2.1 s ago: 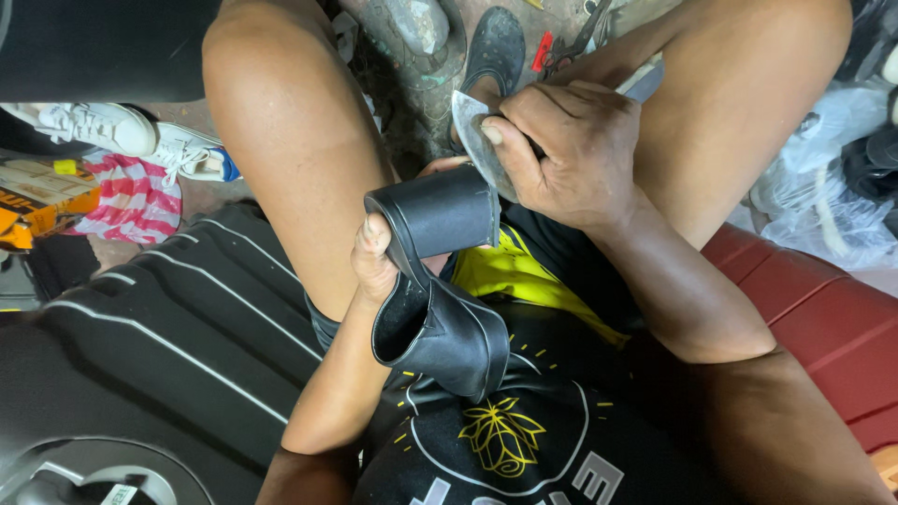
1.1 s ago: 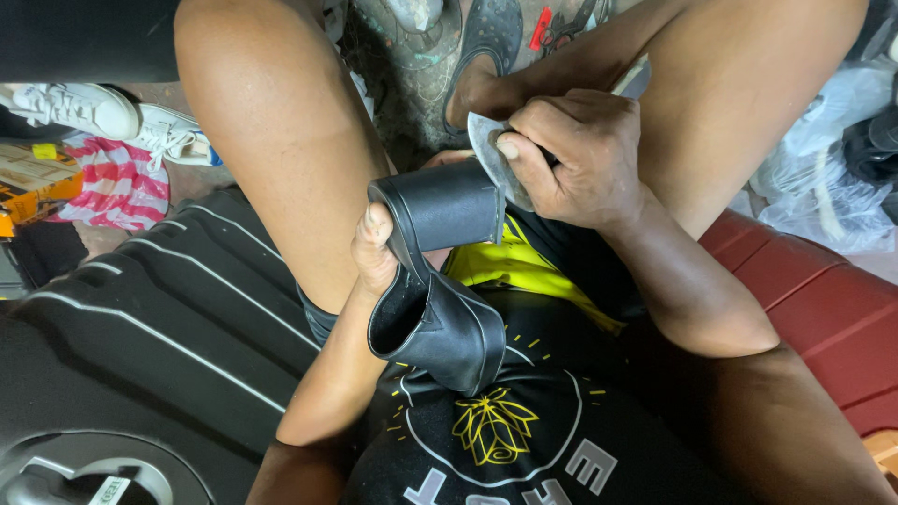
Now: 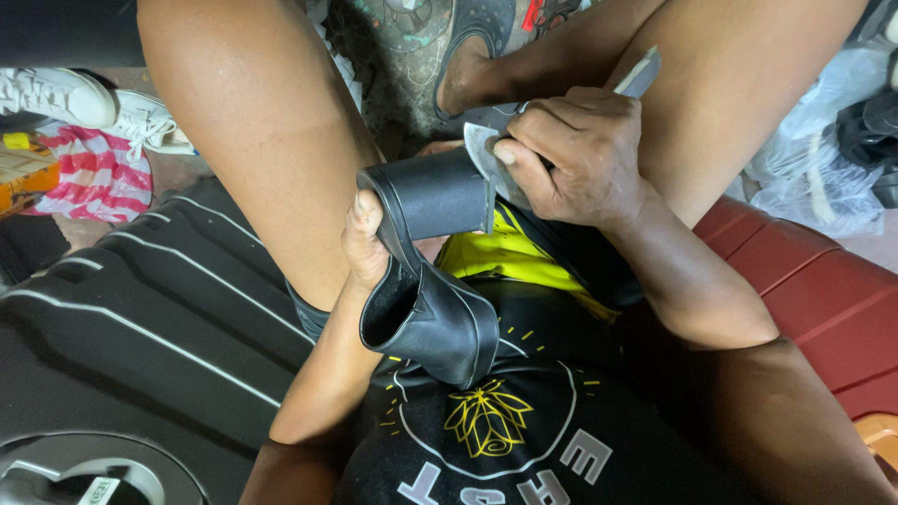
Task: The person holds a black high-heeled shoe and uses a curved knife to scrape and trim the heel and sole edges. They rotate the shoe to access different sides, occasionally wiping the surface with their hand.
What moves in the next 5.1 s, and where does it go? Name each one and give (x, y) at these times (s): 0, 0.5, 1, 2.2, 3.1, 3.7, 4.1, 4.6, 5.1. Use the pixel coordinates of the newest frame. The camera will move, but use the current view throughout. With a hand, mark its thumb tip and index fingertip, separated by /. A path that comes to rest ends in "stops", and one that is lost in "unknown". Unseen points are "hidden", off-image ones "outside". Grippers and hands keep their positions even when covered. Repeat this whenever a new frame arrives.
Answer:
black high-heeled shoe: (420, 269) (429, 275) (426, 271) (418, 263) (415, 261) (409, 262) (405, 259) (407, 257) (414, 259)
curved steel knife: (494, 160) (493, 142) (486, 143) (497, 171) (486, 163) (484, 176) (486, 183) (485, 183) (478, 166)
left hand: (356, 196)/(464, 149) (372, 205)/(463, 160) (371, 202)/(449, 156) (355, 189)/(437, 155) (350, 193)/(440, 159) (340, 193)/(431, 151) (333, 192)/(428, 153) (333, 191)/(430, 151) (349, 190)/(431, 148)
right hand: (495, 144)/(526, 142) (494, 117)/(511, 125) (489, 118)/(508, 128) (498, 155)/(530, 158) (489, 141)/(513, 148) (485, 159)/(515, 161) (487, 172)/(515, 168) (487, 170)/(521, 168) (481, 141)/(503, 147)

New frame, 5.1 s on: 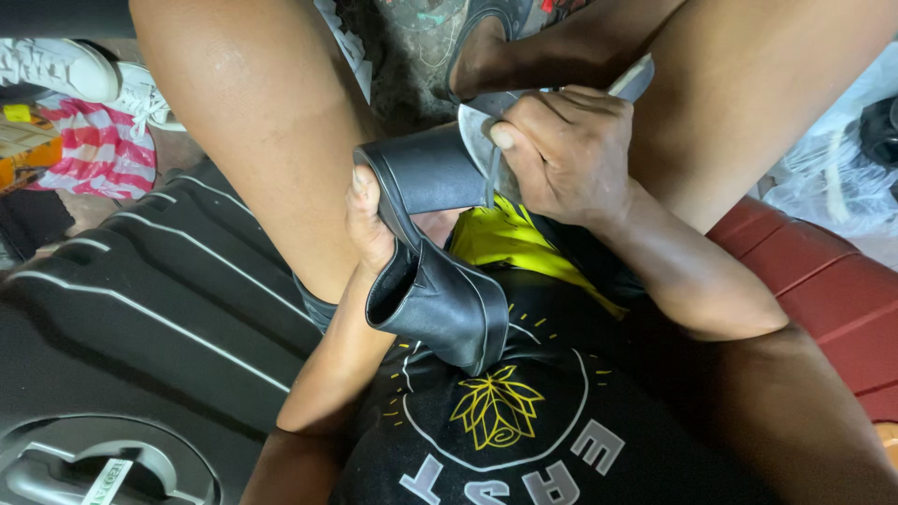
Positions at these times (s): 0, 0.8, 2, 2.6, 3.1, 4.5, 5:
black high-heeled shoe: (421, 248) (415, 246) (420, 245) (411, 240) (412, 238) (410, 236) (391, 246)
curved steel knife: (488, 151) (492, 173) (487, 160) (492, 177) (498, 185) (500, 185) (550, 94)
left hand: (353, 176)/(438, 132) (343, 173)/(435, 132) (344, 167)/(442, 132) (334, 164)/(431, 134) (332, 160)/(431, 136) (334, 159)/(434, 137) (304, 186)/(419, 86)
right hand: (493, 125)/(515, 132) (495, 158)/(525, 158) (491, 142)/(521, 146) (496, 166)/(523, 159) (498, 171)/(525, 163) (499, 168)/(528, 158) (571, 72)/(558, 97)

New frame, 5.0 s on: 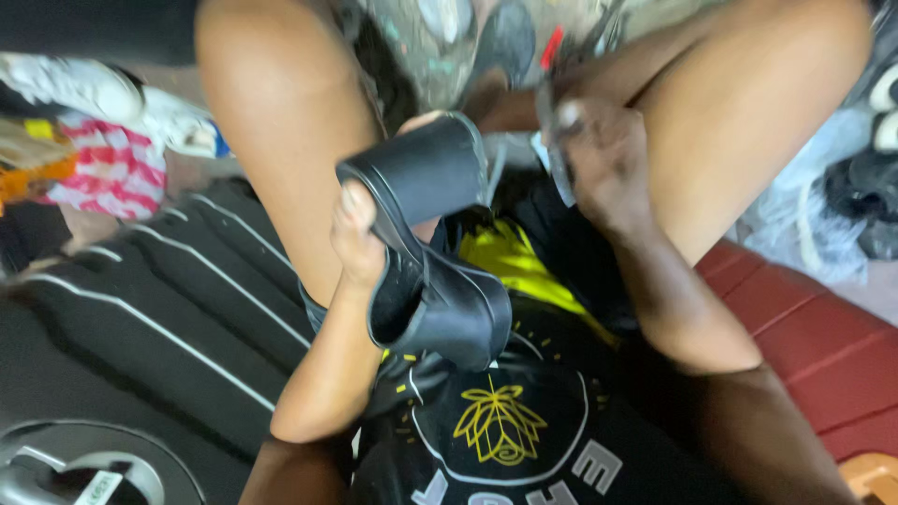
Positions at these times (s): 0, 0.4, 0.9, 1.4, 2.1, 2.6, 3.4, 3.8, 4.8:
black high-heeled shoe: (414, 255) (431, 211) (430, 214) (424, 209) (435, 218) (422, 227) (416, 238) (378, 234) (446, 226)
curved steel knife: (553, 137) (573, 141) (561, 107) (556, 117) (593, 124) (602, 85) (518, 175) (531, 125) (638, 32)
left hand: (351, 195)/(445, 124) (419, 227)/(431, 73) (376, 171)/(426, 72) (362, 153)/(420, 73) (349, 122)/(434, 103) (391, 259)/(428, 89) (445, 291)/(398, 94) (279, 237)/(354, 78) (523, 302)/(367, 47)
right hand: (572, 121)/(559, 142) (627, 108)/(523, 105) (495, 157)/(523, 68) (490, 158)/(518, 77) (527, 170)/(542, 94) (553, 117)/(559, 48) (527, 114)/(486, 120) (538, 108)/(496, 108) (548, 112)/(546, 35)

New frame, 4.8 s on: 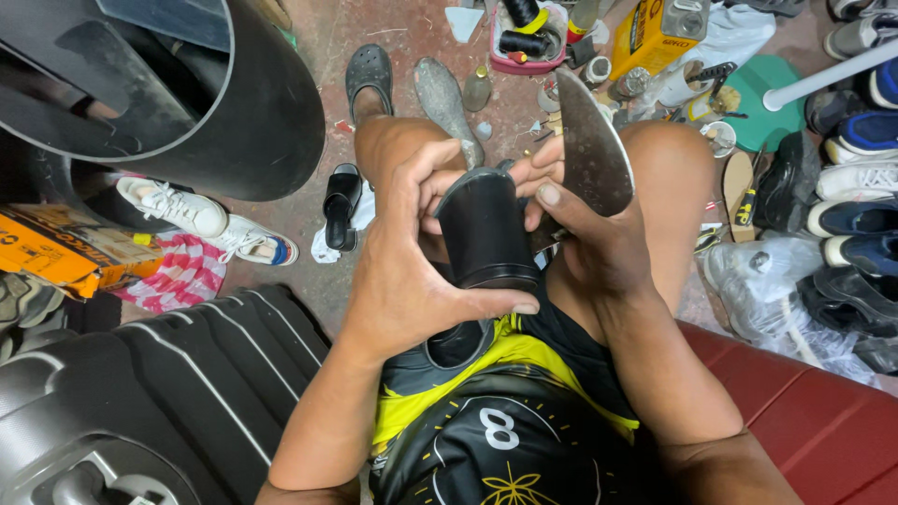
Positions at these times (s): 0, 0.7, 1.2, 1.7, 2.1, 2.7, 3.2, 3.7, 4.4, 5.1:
black high-heeled shoe: (481, 260) (472, 252) (459, 259) (448, 250) (417, 212) (425, 154) (409, 158) (417, 161) (429, 167) (433, 171)
curved steel knife: (595, 151) (566, 187) (578, 187) (578, 190) (623, 194) (594, 209) (618, 184) (604, 161) (558, 215) (551, 220)
left hand: (534, 309)/(449, 149) (518, 298)/(455, 138) (523, 323)/(543, 298) (479, 264)/(498, 257) (484, 223)/(480, 182) (492, 179)/(482, 124) (460, 190)/(476, 127) (466, 195)/(485, 144) (467, 193)/(502, 164) (467, 198)/(506, 170)
right hand: (546, 193)/(543, 154) (513, 279)/(529, 182) (522, 249)/(543, 186) (523, 249)/(545, 187) (684, 182)/(602, 201) (628, 184)/(570, 199) (619, 192)/(615, 167) (562, 161)/(546, 152) (539, 178)/(541, 161) (539, 186)/(541, 160)

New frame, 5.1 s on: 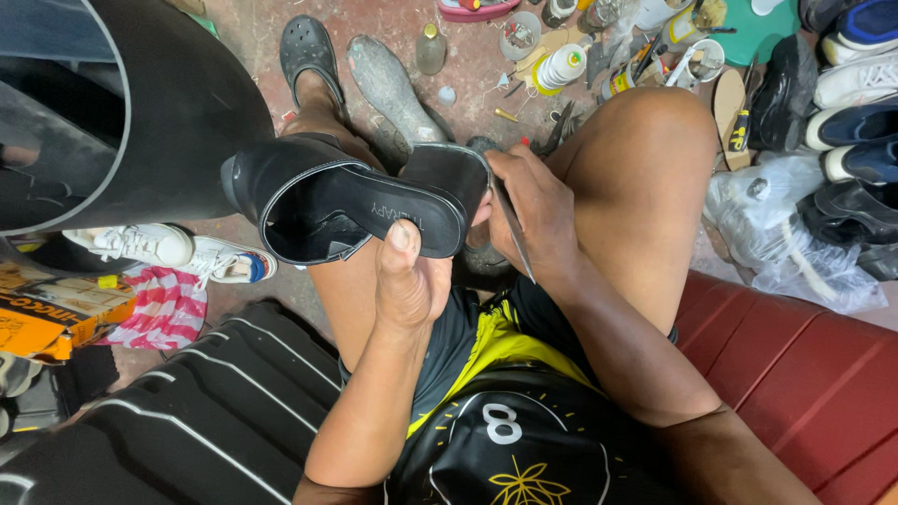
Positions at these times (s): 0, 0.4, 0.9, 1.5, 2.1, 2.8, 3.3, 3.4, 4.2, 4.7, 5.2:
black high-heeled shoe: (362, 199) (362, 202) (364, 204) (366, 203) (363, 199) (367, 202) (432, 226) (424, 221) (395, 216) (377, 222) (379, 233)
curved steel knife: (511, 222) (512, 225) (511, 219) (510, 208) (511, 204) (515, 227) (527, 164) (559, 154) (601, 188) (596, 192) (579, 223)
left hand: (403, 231)/(451, 174) (414, 234)/(447, 173) (421, 235)/(443, 174) (425, 240)/(444, 175) (422, 232)/(449, 175) (423, 241)/(455, 180) (471, 286)/(486, 214) (466, 288)/(488, 218) (392, 273)/(478, 205) (451, 302)/(475, 219) (427, 281)/(473, 226)
right hand: (493, 183)/(488, 157) (495, 181)/(487, 161) (496, 184)/(486, 157) (497, 185)/(485, 158) (496, 185)/(485, 159) (496, 192)/(489, 165) (499, 156)/(497, 148) (517, 147)/(509, 143) (529, 238)/(524, 211) (525, 230)/(519, 210) (516, 219)/(511, 211)

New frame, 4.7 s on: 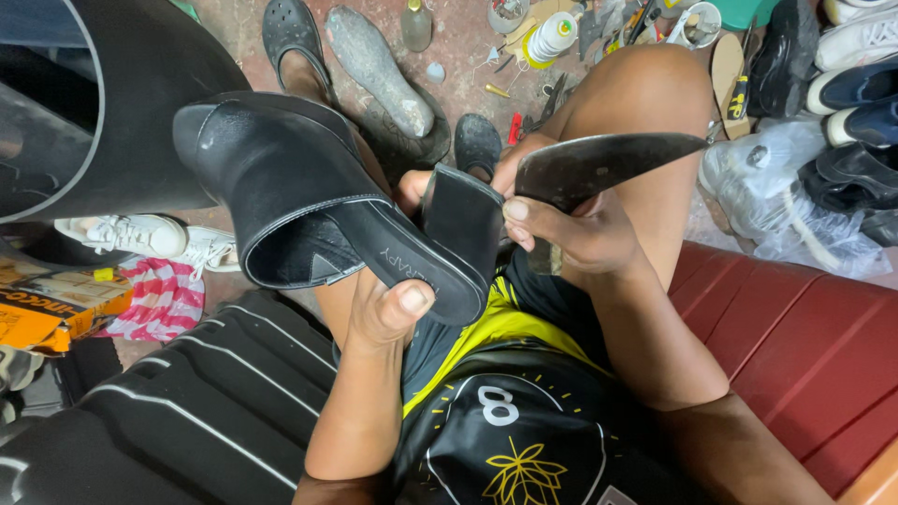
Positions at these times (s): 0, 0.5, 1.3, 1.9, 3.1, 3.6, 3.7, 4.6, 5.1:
black high-heeled shoe: (348, 210) (360, 221) (351, 194) (353, 194) (358, 189) (357, 185) (357, 185) (350, 180) (374, 195)
curved steel knife: (582, 168) (567, 202) (523, 248) (524, 253) (505, 213) (512, 239) (512, 236) (510, 232) (505, 211)
left hand: (427, 292)/(455, 203) (410, 269)/(459, 209) (383, 249)/(452, 199) (390, 255)/(456, 204) (415, 255)/(462, 211) (400, 249)/(461, 214) (401, 250)/(461, 213) (400, 247)/(458, 206) (407, 259)/(473, 219)
right hand: (509, 212)/(502, 191) (502, 200)/(497, 192) (485, 218)/(487, 187) (492, 220)/(485, 190) (492, 201)/(483, 176) (489, 212)/(481, 184) (493, 215)/(479, 178) (488, 209)/(475, 169) (485, 196)/(478, 173)

